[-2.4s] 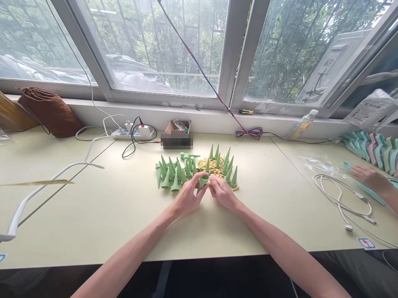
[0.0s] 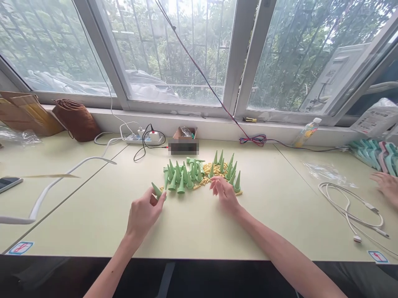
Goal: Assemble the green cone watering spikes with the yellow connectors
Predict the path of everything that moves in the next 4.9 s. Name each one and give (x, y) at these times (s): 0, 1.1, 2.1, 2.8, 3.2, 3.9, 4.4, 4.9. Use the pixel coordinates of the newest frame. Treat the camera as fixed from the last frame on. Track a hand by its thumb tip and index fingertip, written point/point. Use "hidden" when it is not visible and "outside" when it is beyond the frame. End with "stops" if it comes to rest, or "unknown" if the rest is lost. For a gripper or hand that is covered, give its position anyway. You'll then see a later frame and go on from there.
green cone watering spike: (157, 191) (163, 189) (168, 192) stops
left hand: (166, 194)/(158, 201) (170, 192)/(162, 199) (213, 182)/(214, 175) (216, 177)/(215, 171) (216, 177)/(217, 177) (214, 177)/(211, 179) (214, 178)/(213, 180) (215, 179)/(213, 183)

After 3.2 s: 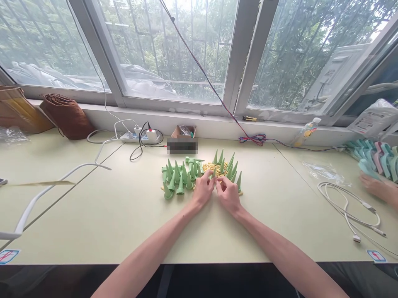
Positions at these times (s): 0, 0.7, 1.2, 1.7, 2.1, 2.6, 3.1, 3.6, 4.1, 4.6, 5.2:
green cone watering spike: (213, 175) (211, 176) (210, 175) (213, 174) (215, 179) (216, 181) (216, 186) (217, 189) (217, 190) (213, 184) (209, 180)
left hand: (216, 177)/(216, 177) (214, 177)/(211, 179) (214, 178)/(213, 180) (216, 179)/(213, 183) (218, 182)/(217, 185) (219, 184)/(218, 187) (219, 188)/(215, 193) (221, 192)/(216, 198) (221, 192)/(217, 198) (217, 187)/(215, 187) (212, 182)/(211, 183)
right hand: (217, 181)/(215, 184) (215, 183)/(213, 187) (217, 181)/(215, 183) (215, 184)/(212, 186) (218, 184)/(213, 185) (219, 185)/(212, 185) (219, 188)/(211, 185) (218, 189)/(212, 184) (221, 188)/(213, 182) (220, 186)/(213, 184) (215, 186)/(209, 186)

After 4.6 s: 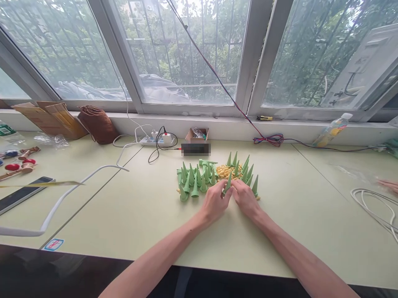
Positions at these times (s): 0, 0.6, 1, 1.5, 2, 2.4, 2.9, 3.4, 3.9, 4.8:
green cone watering spike: (228, 185) (224, 181) (222, 179) (223, 178) (224, 180) (222, 178) stops
left hand: (232, 189)/(230, 189) (227, 184)/(226, 185) (225, 182)/(224, 184) (227, 183)/(224, 186) (227, 184)/(226, 186) (226, 183)/(224, 186) (223, 177)/(220, 183) (222, 177)/(218, 182) (225, 180)/(219, 185) (225, 179)/(219, 186)
right hand: (235, 188)/(227, 186) (229, 188)/(224, 187) (229, 188)/(224, 185) (229, 187)/(225, 185) (230, 185)/(226, 184) (229, 185)/(227, 183) (232, 183)/(230, 181) (229, 188)/(223, 182) (226, 191)/(225, 199) (237, 182)/(233, 181)

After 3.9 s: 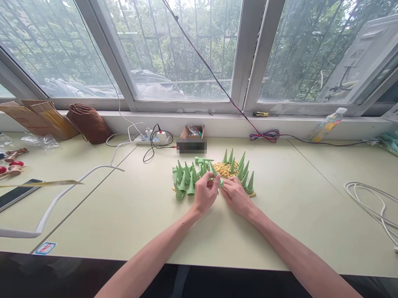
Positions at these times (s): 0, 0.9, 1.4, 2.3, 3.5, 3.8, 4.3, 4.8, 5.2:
right hand: (222, 188)/(221, 197) (233, 179)/(228, 178) (231, 182)/(227, 179) (230, 182)/(227, 179) (229, 181)/(225, 183) (228, 181)/(226, 186) (227, 181)/(226, 187) (226, 182)/(225, 178) (226, 182)/(222, 178)

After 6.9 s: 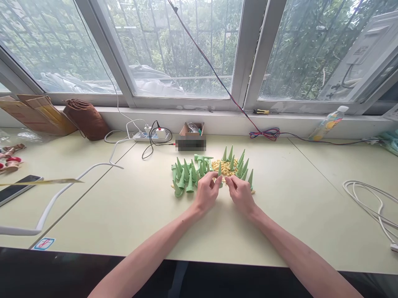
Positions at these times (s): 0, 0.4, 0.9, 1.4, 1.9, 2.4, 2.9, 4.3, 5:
right hand: (227, 178)/(229, 189) (225, 180)/(226, 188) (228, 178)/(230, 190) (224, 180)/(223, 176) (225, 180)/(223, 181) (226, 179)/(227, 188) (225, 180)/(224, 187) (221, 184)/(220, 181) (226, 180)/(231, 190)

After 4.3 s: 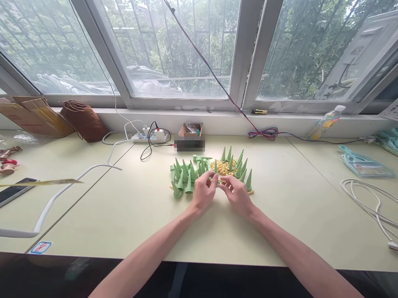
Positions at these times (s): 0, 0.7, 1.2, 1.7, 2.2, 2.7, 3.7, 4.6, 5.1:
green cone watering spike: (216, 173) (221, 175) (221, 175) (222, 175) (226, 174) (224, 180) stops
small yellow connector: (220, 181) (224, 180) (224, 180) (225, 180) (228, 180) (228, 178) (230, 177) (228, 179) (228, 179)
left hand: (219, 176)/(218, 179) (222, 180)/(222, 181) (223, 179)/(222, 180) (224, 181)/(223, 179) (223, 180)/(224, 175) (222, 176)/(220, 192) (226, 184)/(224, 175) (224, 178)/(226, 186) (226, 183)/(230, 176)
right hand: (220, 184)/(219, 182) (225, 180)/(230, 190) (226, 179)/(230, 189) (227, 179)/(231, 190) (230, 176)/(234, 189) (230, 177)/(232, 188) (233, 175)/(233, 187) (230, 177)/(232, 189) (231, 176)/(226, 184)

